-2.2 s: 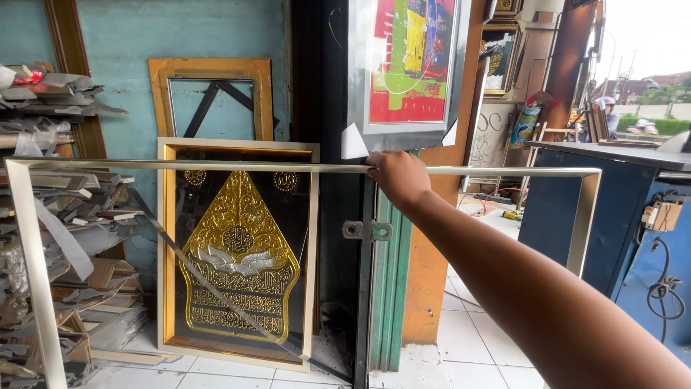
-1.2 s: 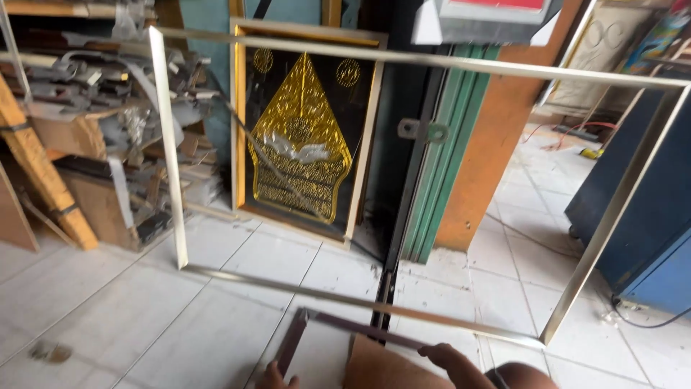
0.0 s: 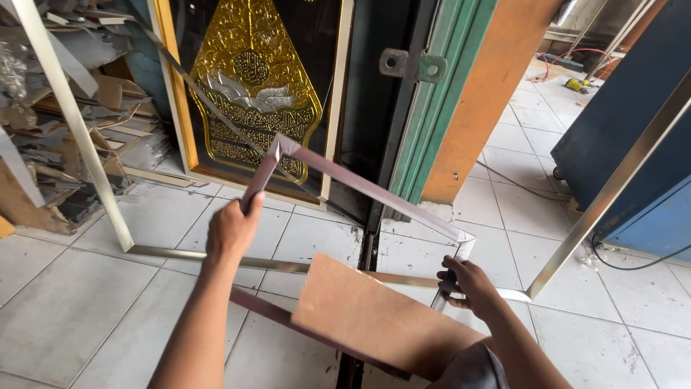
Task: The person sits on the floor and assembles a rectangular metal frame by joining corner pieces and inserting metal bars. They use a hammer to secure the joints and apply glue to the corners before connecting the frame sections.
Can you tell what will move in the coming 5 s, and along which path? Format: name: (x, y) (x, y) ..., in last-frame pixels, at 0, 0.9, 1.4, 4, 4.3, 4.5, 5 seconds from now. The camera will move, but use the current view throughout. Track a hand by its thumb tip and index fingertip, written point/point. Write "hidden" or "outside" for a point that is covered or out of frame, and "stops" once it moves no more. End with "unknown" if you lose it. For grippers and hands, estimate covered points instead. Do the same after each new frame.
small maroon frame: (345, 254) (373, 199) (368, 210) stops
brown backing board: (378, 319) (378, 319) (405, 373) hidden outside stops
left hand: (266, 198)/(252, 220) (297, 192)/(284, 186) (384, 357)/(360, 334) unknown
right hand: (445, 258)/(446, 265) (453, 196)/(464, 193) (394, 275)/(402, 263) unknown

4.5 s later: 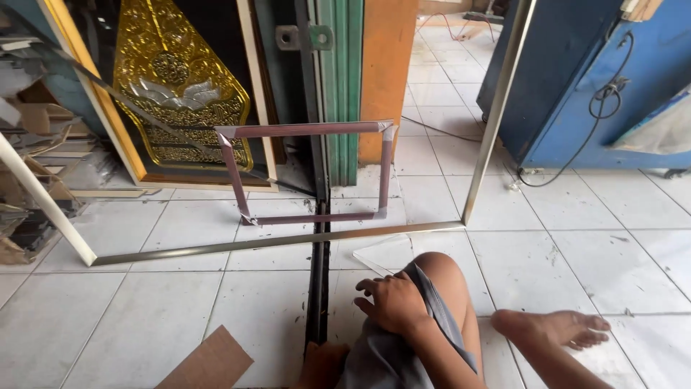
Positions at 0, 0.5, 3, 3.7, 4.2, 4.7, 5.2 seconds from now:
left hand: (334, 360)/(343, 363) (341, 352)/(345, 354) outside outside outside outside (683, 357)/(684, 377)
right hand: (354, 301)/(360, 290) (351, 297)/(355, 286) outside unknown

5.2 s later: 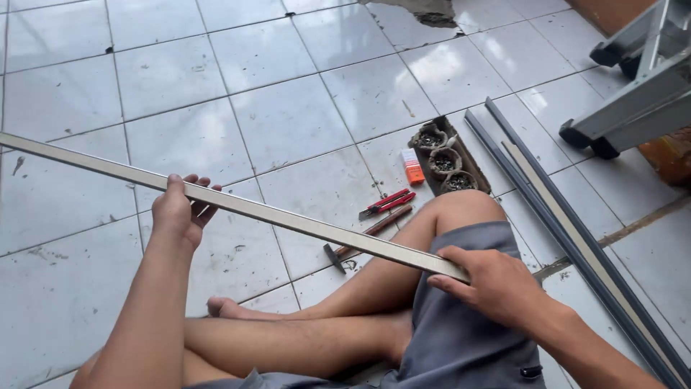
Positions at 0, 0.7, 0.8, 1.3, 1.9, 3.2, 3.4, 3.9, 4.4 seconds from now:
long beige and silver frame bar: (221, 200) (40, 147) (37, 145) (83, 151) (130, 161) stops
short beige and silver frame bar: (561, 238) (561, 238) (561, 238) (561, 238) (561, 238) (507, 191) (441, 176) (297, 119) (298, 108)
left hand: (172, 177)/(195, 179) (232, 203)/(234, 202) (234, 201)/(231, 204) (257, 204)/(253, 204) (334, 214)/(324, 222) (546, 230)/(592, 205) (414, 176)/(420, 160) (284, 204)/(285, 187) (275, 200)/(283, 183)
right hand: (432, 282)/(440, 263) (233, 212)/(226, 193) (227, 212)/(225, 194) (270, 224)/(268, 210) (531, 178)/(525, 177) (565, 241)/(582, 256) (529, 197)/(533, 192) (293, 229)/(294, 223) (316, 203)/(314, 205)

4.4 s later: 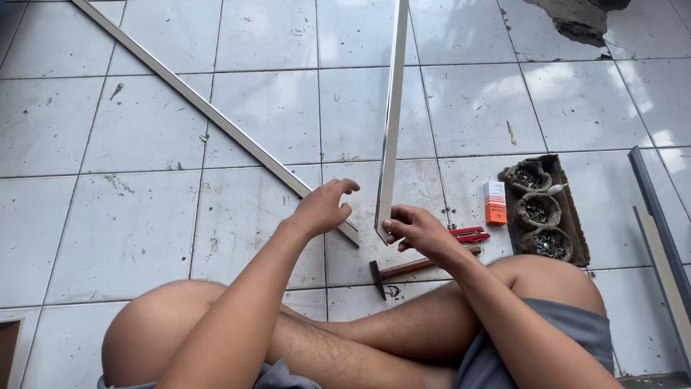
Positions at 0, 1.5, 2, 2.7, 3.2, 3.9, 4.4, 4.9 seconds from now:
long beige and silver frame bar: (194, 99) (195, 118) (206, 125) (232, 152) (269, 187) (222, 141) stops
short beige and silver frame bar: (394, 108) (433, 110) (433, 113) stops
left hand: (344, 207)/(356, 189) (366, 218)/(366, 210) (373, 218)/(373, 201) (365, 209)/(363, 207) (372, 216)/(361, 218) (458, 273)/(457, 272) (407, 262)/(404, 249) (285, 323)/(289, 286)
right hand: (385, 224)/(382, 222) (384, 209)/(376, 195) (394, 198)/(392, 186) (548, 167)/(542, 177) (466, 172)/(468, 189) (583, 296)/(593, 297) (610, 300)/(610, 302) (581, 210)/(581, 203)

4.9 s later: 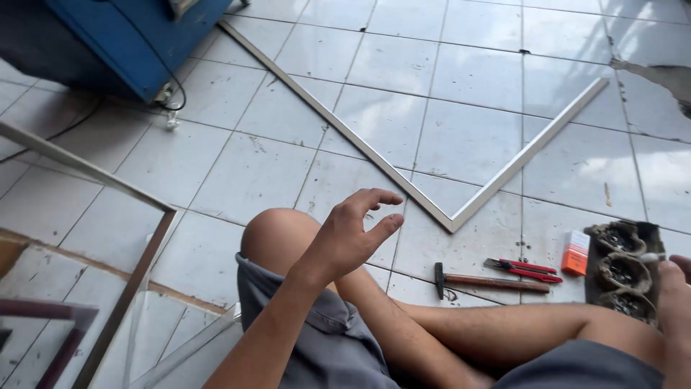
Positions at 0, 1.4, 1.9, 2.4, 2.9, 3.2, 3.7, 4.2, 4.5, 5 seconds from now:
small white glue bottle: (641, 363) (641, 363) (641, 363) (641, 363) (667, 360) outside (652, 277) (656, 288) (652, 278) (636, 271)
orange and white glue box: (575, 253) (575, 253) (575, 253) (575, 253) (575, 253) (575, 253) (575, 253) (575, 246) (559, 235) (576, 255)
left hand: (399, 217)/(402, 203) (229, 180)/(247, 176) (557, 260)/(549, 257) (635, 289)/(615, 297) outside/(666, 313) (674, 299)/(655, 309) (599, 280)/(616, 273) (598, 273)/(598, 243) (584, 241)/(568, 221) (589, 253)/(603, 249)
right hand: (668, 263)/(670, 259) (374, 253)/(370, 254) outside (630, 359)/(609, 348) (684, 355)/(685, 355) outside outside (684, 285)/(688, 281) (678, 275)/(681, 271) (668, 267)/(677, 262)

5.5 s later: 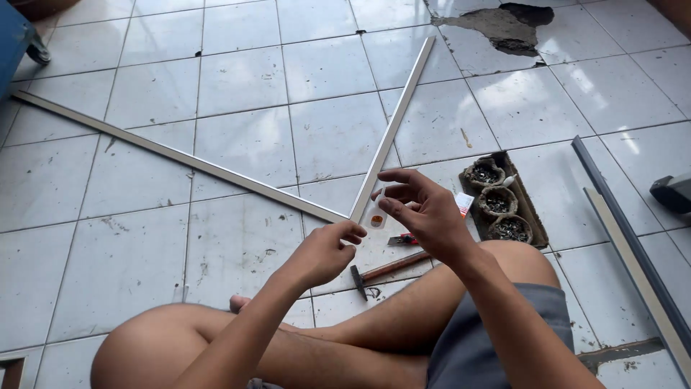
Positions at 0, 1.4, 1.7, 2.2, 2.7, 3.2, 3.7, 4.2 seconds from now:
long beige and silver frame bar: (173, 155) (204, 138) (200, 139) (205, 139) (208, 141) (207, 141) (213, 142) (214, 144)
short beige and silver frame bar: (394, 128) (394, 128) (394, 128) (393, 133) (392, 136) stops
small white glue bottle: (377, 214) (418, 175) (411, 172) stops
left hand: (348, 249)/(364, 233) (340, 224)/(344, 210) (340, 224)/(344, 211) (344, 225)/(345, 213) stops
right hand: (380, 200)/(380, 172) (414, 181)/(416, 170) (418, 179)/(430, 171) (361, 204)/(351, 200) stops

